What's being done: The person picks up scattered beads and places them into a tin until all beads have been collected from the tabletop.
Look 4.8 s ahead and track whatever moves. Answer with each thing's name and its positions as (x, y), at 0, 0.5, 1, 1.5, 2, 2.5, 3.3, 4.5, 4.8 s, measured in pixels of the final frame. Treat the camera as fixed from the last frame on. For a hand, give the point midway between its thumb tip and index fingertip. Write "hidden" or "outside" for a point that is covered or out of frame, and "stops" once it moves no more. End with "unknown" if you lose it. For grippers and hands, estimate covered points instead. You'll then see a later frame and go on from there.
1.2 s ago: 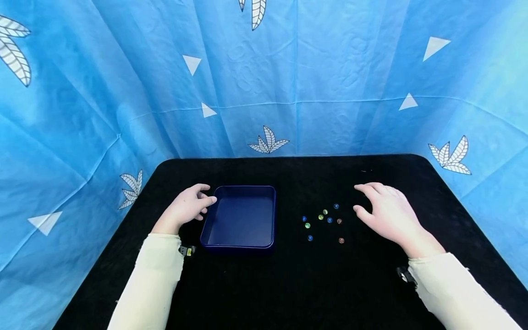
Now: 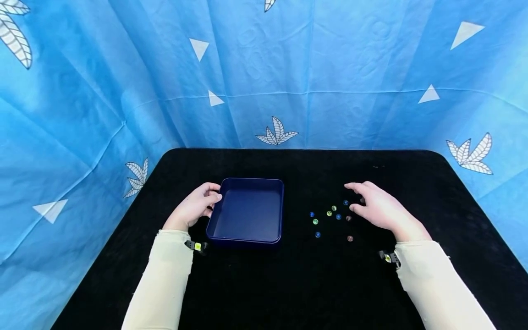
light blue glass marble: (346, 203) (346, 203) (351, 205) (335, 207) (313, 208) (283, 211) (272, 223) (236, 230) (236, 230)
right hand: (345, 196) (343, 204) (351, 208) (348, 203) (318, 196) (281, 210) (271, 221) (304, 203) (309, 209)

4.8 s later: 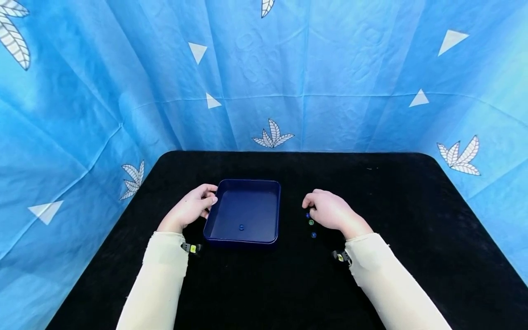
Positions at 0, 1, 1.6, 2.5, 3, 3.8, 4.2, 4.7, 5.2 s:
dark blue glass marble: (308, 215) (304, 216) (293, 207) (268, 218) (264, 219) (255, 199) stops
right hand: (306, 210) (302, 215) (290, 207) (266, 221) (264, 223) (272, 214) (288, 203) (309, 198) (320, 196)

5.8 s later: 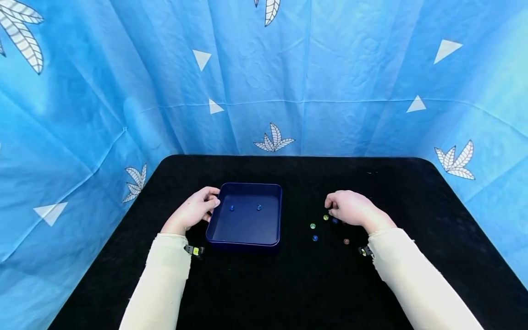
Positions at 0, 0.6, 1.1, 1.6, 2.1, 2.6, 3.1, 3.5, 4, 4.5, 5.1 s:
yellow-green glass marble: (329, 210) (325, 208) (314, 205) (296, 205) (283, 207) (277, 209) (267, 219) stops
right hand: (328, 210) (324, 208) (310, 205) (292, 206) (278, 209) (271, 213) (275, 214) (284, 215) (298, 216) (307, 222) (308, 224)

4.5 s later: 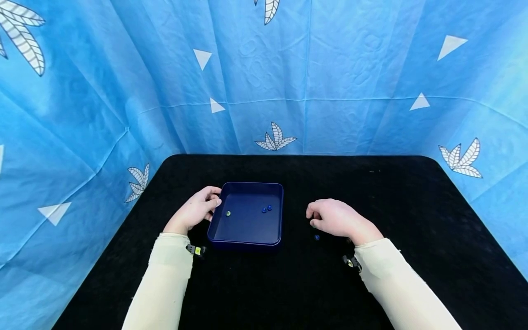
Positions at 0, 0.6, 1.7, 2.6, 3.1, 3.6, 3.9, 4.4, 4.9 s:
green glass marble: hidden (311, 222) (303, 215) (284, 210) (276, 212) (265, 207) stops
right hand: (308, 221) (309, 224) (300, 216) (280, 211) (273, 212) (270, 214) (273, 214) (291, 212) (318, 208)

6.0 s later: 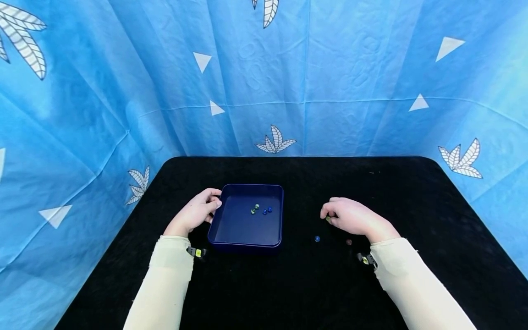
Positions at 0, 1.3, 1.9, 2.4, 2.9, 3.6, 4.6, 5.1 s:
yellow-green glass marble: (327, 218) (328, 208) (298, 202) (271, 209) (231, 226) stops
right hand: (324, 220) (326, 209) (292, 205) (267, 211) (270, 208) (309, 200) (342, 219) (344, 221)

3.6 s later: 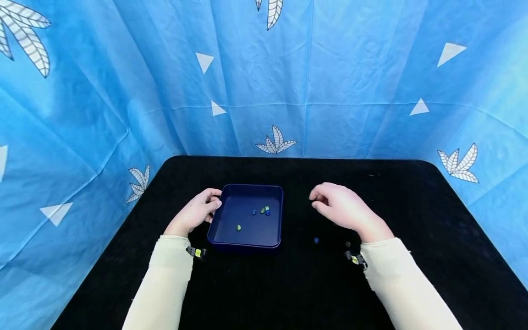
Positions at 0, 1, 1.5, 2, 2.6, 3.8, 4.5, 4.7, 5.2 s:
reddish-brown glass marble: (346, 224) (346, 224) (345, 221) (343, 215) (338, 213) (304, 214) (276, 215) (271, 215) (264, 217)
right hand: (309, 202) (341, 221) (343, 223) (343, 217) (335, 213) (300, 215) (272, 217) (268, 216) (269, 206)

